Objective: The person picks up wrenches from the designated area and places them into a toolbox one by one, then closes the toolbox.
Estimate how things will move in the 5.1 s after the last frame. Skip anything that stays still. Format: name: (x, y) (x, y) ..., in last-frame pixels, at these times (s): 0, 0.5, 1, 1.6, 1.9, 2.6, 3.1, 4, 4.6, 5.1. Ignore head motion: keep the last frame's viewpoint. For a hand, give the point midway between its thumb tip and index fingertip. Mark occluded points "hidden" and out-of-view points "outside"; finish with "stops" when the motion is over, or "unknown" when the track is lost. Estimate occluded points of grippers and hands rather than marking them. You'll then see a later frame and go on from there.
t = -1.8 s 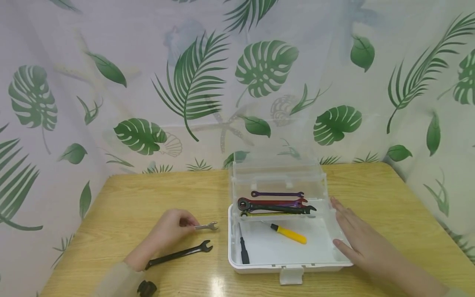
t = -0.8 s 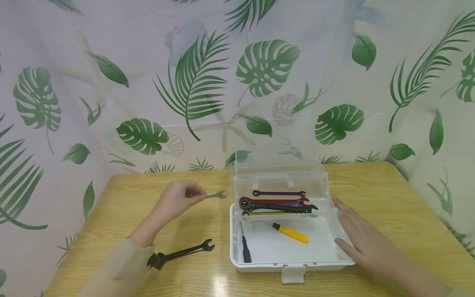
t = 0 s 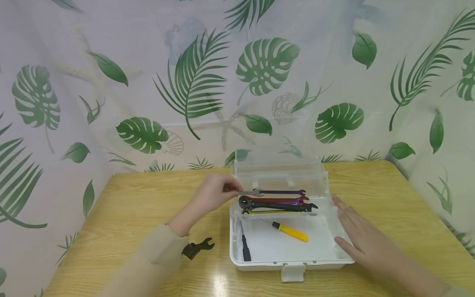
silver wrench: (236, 194) (251, 194) (269, 196) (278, 196) (276, 196) (273, 196) stops
left hand: (247, 189) (260, 189) (270, 193) (279, 191) (279, 191) (274, 190) (261, 189) (223, 194) (210, 203) (200, 212)

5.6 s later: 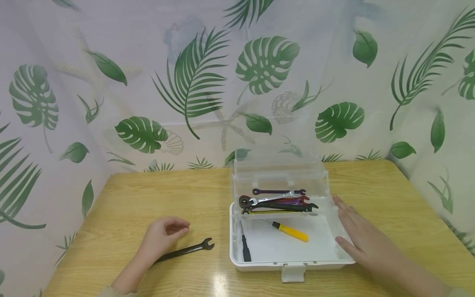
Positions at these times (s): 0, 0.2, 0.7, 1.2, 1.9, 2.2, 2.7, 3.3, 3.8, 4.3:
large black wrench: (178, 252) (178, 252) (179, 253) (180, 252) (180, 251) (180, 251) (180, 250) (178, 245) (180, 233) (190, 215)
left hand: (200, 222) (203, 226) (205, 235) (205, 243) (202, 244) (202, 244) (203, 243) (202, 237) (204, 225) (212, 209)

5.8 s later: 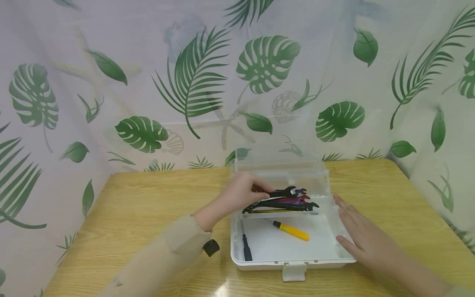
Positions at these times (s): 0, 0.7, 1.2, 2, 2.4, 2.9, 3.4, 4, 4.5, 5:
large black wrench: (261, 197) (278, 192) (287, 196) (284, 202) (283, 203) (282, 209) stops
left hand: (276, 191) (290, 187) (297, 191) (293, 193) (292, 193) (288, 186) (279, 181) (257, 168) (243, 163) (235, 165)
right hand: (332, 213) (332, 213) (333, 213) (332, 213) (332, 213) (331, 213) (332, 213) (333, 200) (328, 181) (329, 170)

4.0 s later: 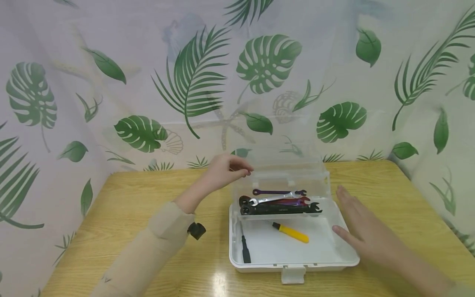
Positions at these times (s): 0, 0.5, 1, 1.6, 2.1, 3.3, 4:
left hand: (256, 169) (243, 164) (235, 165) (235, 170) (237, 171) (243, 168) (241, 167)
right hand: (334, 202) (328, 183) (329, 171) (329, 171) (325, 171) (321, 168) (323, 162)

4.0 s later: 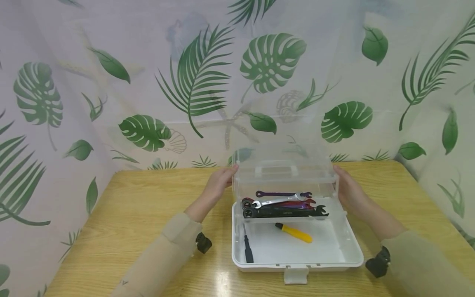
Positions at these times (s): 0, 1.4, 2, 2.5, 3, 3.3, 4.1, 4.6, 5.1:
clear toolbox lid with white handle: (285, 165) (288, 163) (291, 173) (294, 190) (296, 205) (297, 210) (297, 224) stops
left hand: (244, 167) (240, 168) (241, 178) (242, 187) (246, 197) (246, 205) (248, 226) (248, 232) (248, 232)
right hand: (327, 162) (336, 166) (344, 177) (350, 186) (347, 191) (349, 200) (350, 220) (347, 225) (347, 224)

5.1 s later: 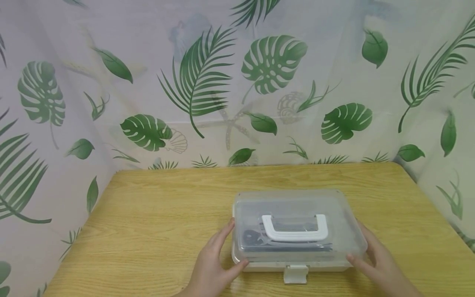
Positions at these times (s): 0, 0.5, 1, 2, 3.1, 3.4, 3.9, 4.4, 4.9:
left hand: (248, 232) (249, 233) (258, 239) (287, 244) (296, 243) stops
right hand: (346, 225) (347, 226) (337, 236) (315, 253) (311, 249) (311, 249) (312, 254) (314, 250) (313, 249)

